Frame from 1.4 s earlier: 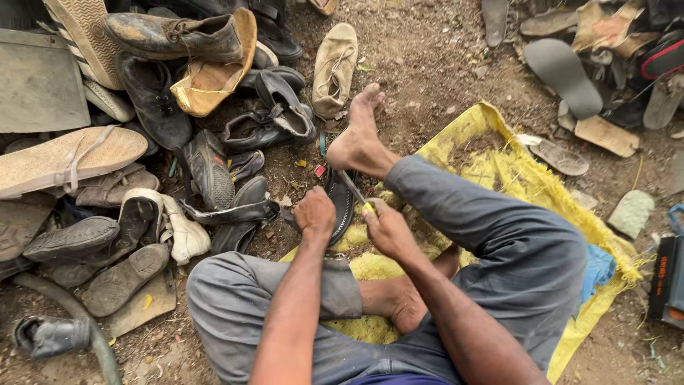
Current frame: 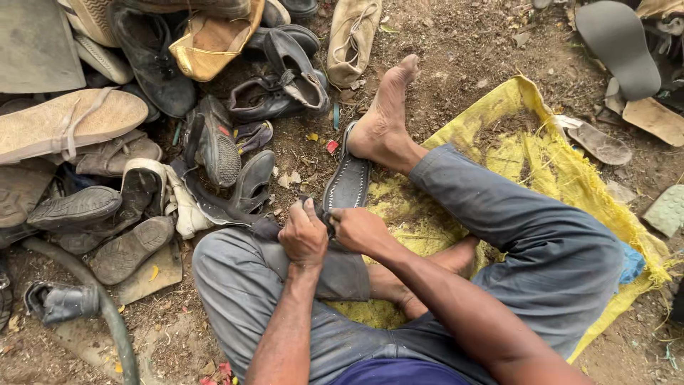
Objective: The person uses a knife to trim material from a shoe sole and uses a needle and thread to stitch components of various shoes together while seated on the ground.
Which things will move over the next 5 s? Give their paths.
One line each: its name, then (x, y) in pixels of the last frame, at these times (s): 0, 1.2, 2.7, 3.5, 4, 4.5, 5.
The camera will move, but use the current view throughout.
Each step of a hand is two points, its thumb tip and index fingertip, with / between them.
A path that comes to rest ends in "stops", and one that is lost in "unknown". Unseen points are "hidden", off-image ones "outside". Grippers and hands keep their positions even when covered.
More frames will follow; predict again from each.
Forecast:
yellow-handled knife: (329, 217) hidden (413, 187) (413, 183) (381, 194) (358, 181) (354, 187)
black sole with white stitching: (347, 180) (360, 194) hidden hidden hidden hidden hidden
black shoe upper scrap: (318, 217) (490, 102) hidden hidden hidden hidden hidden
black sandal sole: hidden hidden (104, 279) (321, 179) (331, 178) stops
left hand: (307, 198)/(301, 203) (311, 208)/(300, 197) (159, 245)/(138, 218) (309, 204)/(294, 191) (337, 185)/(336, 185) (336, 182)/(336, 183) (343, 184)/(342, 184)
right hand: (336, 222)/(336, 220) (431, 166)/(444, 144) (406, 215)/(410, 197) (413, 202)/(410, 198) (392, 209)/(394, 207) (367, 194)/(375, 193) (372, 205)/(375, 206)

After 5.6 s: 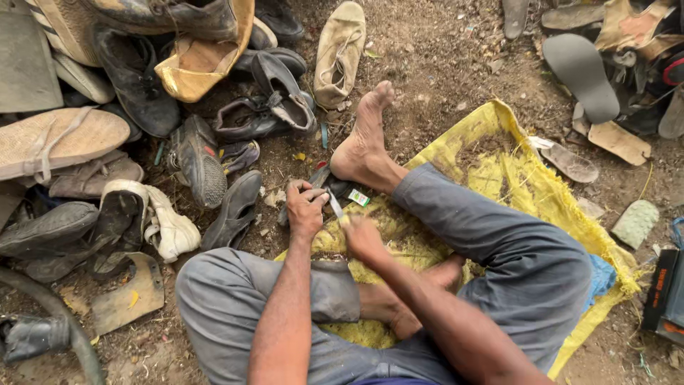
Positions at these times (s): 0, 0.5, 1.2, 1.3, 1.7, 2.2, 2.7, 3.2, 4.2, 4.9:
yellow-handled knife: (338, 211) (332, 224) (329, 244) (329, 240) (341, 226) (379, 204) (361, 232) (368, 248) (396, 271) (390, 258)
black sandal sole: (318, 192) (321, 191) (326, 202) (325, 199) (326, 193) (347, 210) (346, 209) (357, 213) (385, 223) (383, 221)
black strapped sandal upper: (316, 185) (321, 185) (326, 197) (325, 193) (324, 188) (343, 205) (346, 204) (351, 205) (377, 212) (377, 208)
left hand: (329, 198)/(322, 192) (325, 196)/(322, 191) (309, 194)/(307, 187) (317, 199)/(315, 190) (313, 221)/(309, 212) (348, 232)/(348, 232) (349, 217)/(339, 227) (359, 214)/(351, 229) (367, 203)/(374, 207) (364, 203)/(371, 205)
right hand: (344, 223)/(347, 236) (335, 237)/(336, 241) (331, 251)/(336, 254) (337, 254)/(340, 255) (345, 239)/(345, 239) (381, 218)/(374, 220) (359, 237)/(362, 244) (367, 251)/(370, 256) (390, 286)/(395, 282) (387, 267)/(393, 265)

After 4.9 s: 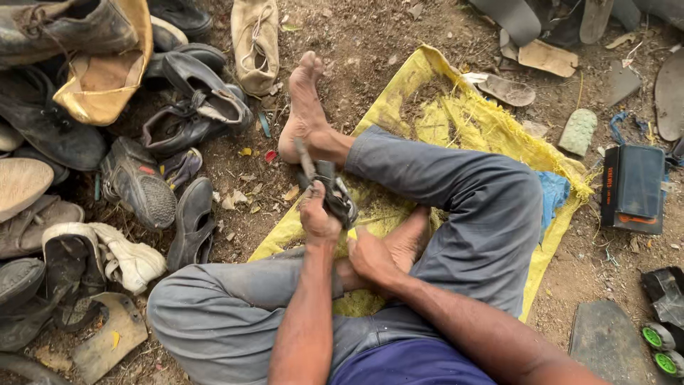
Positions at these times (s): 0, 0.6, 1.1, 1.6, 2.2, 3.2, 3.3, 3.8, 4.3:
yellow-handled knife: (352, 232) (346, 243) (348, 216) (339, 227) (327, 248) (335, 219) (334, 213) (327, 225) (342, 199)
black sandal sole: (335, 198) (317, 197) (316, 184) (307, 184) (302, 185) (306, 179) (311, 179) (319, 186) (273, 201)
black strapped sandal upper: (326, 186) (330, 212) (351, 188) (349, 174) (342, 174) (343, 161) (340, 163) (339, 159) (337, 157)
left hand: (311, 185)/(320, 185) (335, 232)/(332, 201) (332, 207)/(331, 207) (340, 202)/(335, 203) (342, 208)/(336, 208) (342, 187)/(340, 186) (343, 186)/(341, 184) (328, 181)/(329, 177) (319, 191)/(320, 191)
right hand: (352, 241)/(358, 238) (354, 253)/(359, 249) (347, 220)/(351, 222) (339, 232)/(342, 234) (374, 222)/(368, 209) (330, 229)/(332, 244) (327, 221)/(328, 235) (322, 237)/(322, 247) (347, 204)/(353, 216)

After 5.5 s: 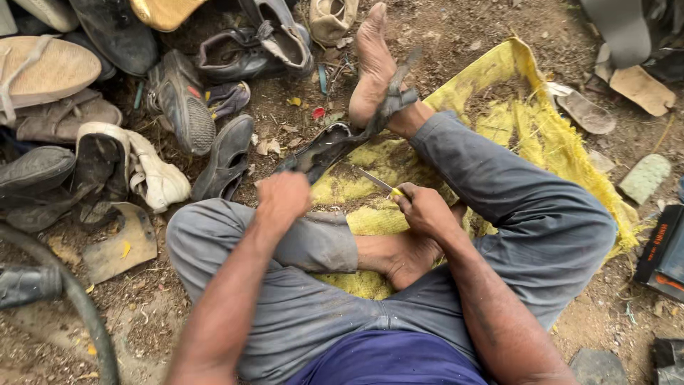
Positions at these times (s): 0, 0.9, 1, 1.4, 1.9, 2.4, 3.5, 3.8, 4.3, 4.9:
yellow-handled knife: (383, 184) (365, 209) (364, 214) (364, 226) (404, 196) hidden (368, 184) (484, 132) (669, 48) (461, 103)
black sandal sole: (315, 157) (315, 157) (315, 157) (315, 157) (315, 157) (315, 157) (315, 153) (315, 147) (323, 139) (325, 139)
black strapped sandal upper: (369, 123) (369, 123) (369, 123) (369, 123) (369, 123) (369, 123) (350, 120) (330, 138) (344, 143) (340, 147)
left hand: (308, 190)/(299, 187) (291, 217)/(287, 215) (292, 216)/(288, 214) (288, 217)/(288, 215) (289, 216)/(289, 214) (294, 207)/(290, 205) (337, 139)/(334, 145) (333, 145)/(332, 148) (343, 133)/(337, 137) (351, 134)/(342, 136)
right hand: (395, 197)/(398, 194) (378, 213)/(378, 211) (383, 219)/(382, 215) (371, 229)/(369, 223) (415, 210)/(419, 211) (407, 211)/(407, 207) (381, 201)/(384, 196) (532, 131)/(535, 118) (633, 71)/(635, 76) (487, 122)/(480, 112)

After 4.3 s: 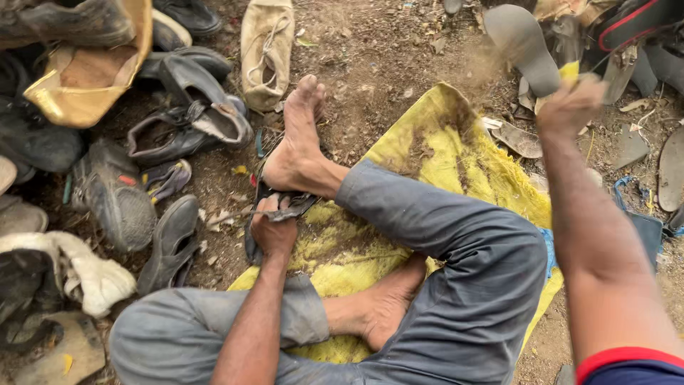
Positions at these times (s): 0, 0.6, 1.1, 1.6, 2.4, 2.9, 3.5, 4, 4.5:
yellow-handled knife: (569, 73) (394, 148) (480, 65) (416, 97) (324, 228) (313, 220) (312, 212) (306, 209) (305, 218)
black strapped sandal upper: (284, 209) (280, 214) (279, 221) (281, 215) (277, 194) (262, 196) (262, 192) (262, 191) (254, 185)
right hand: (544, 94)/(547, 98) (422, 162)/(415, 153) (460, 77)/(456, 86) (426, 96)/(426, 102) (333, 240)/(330, 236) (317, 226)/(315, 214) (314, 223)/(313, 207) (311, 216)/(307, 207) (315, 232)/(308, 221)

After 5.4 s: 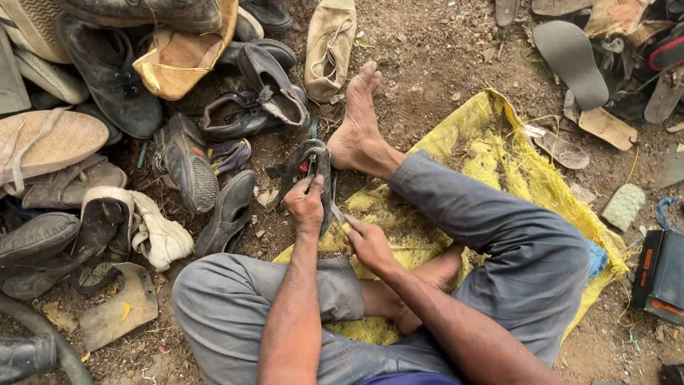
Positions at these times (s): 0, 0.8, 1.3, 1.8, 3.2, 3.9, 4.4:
yellow-handled knife: (340, 217) (345, 247) (375, 260) (373, 247) (344, 190) (349, 209) hidden
black sandal sole: (318, 196) (330, 215) (363, 221) (346, 217) (338, 203) stops
black strapped sandal upper: (302, 168) (333, 181) (354, 186) (329, 189) (293, 208) (332, 188) hidden
left hand: (320, 175)/(321, 176) (346, 221)/(339, 212) (362, 203)/(363, 207) (333, 212)/(321, 209) (292, 202)/(285, 206) (357, 242)/(332, 212) (336, 224)/(326, 206)
right hand: (346, 227)/(340, 211) (352, 256)/(344, 247) (378, 275)/(378, 257) (373, 262)/(373, 248) (336, 212)/(355, 205) (345, 220)/(347, 210) (335, 132)/(367, 71)

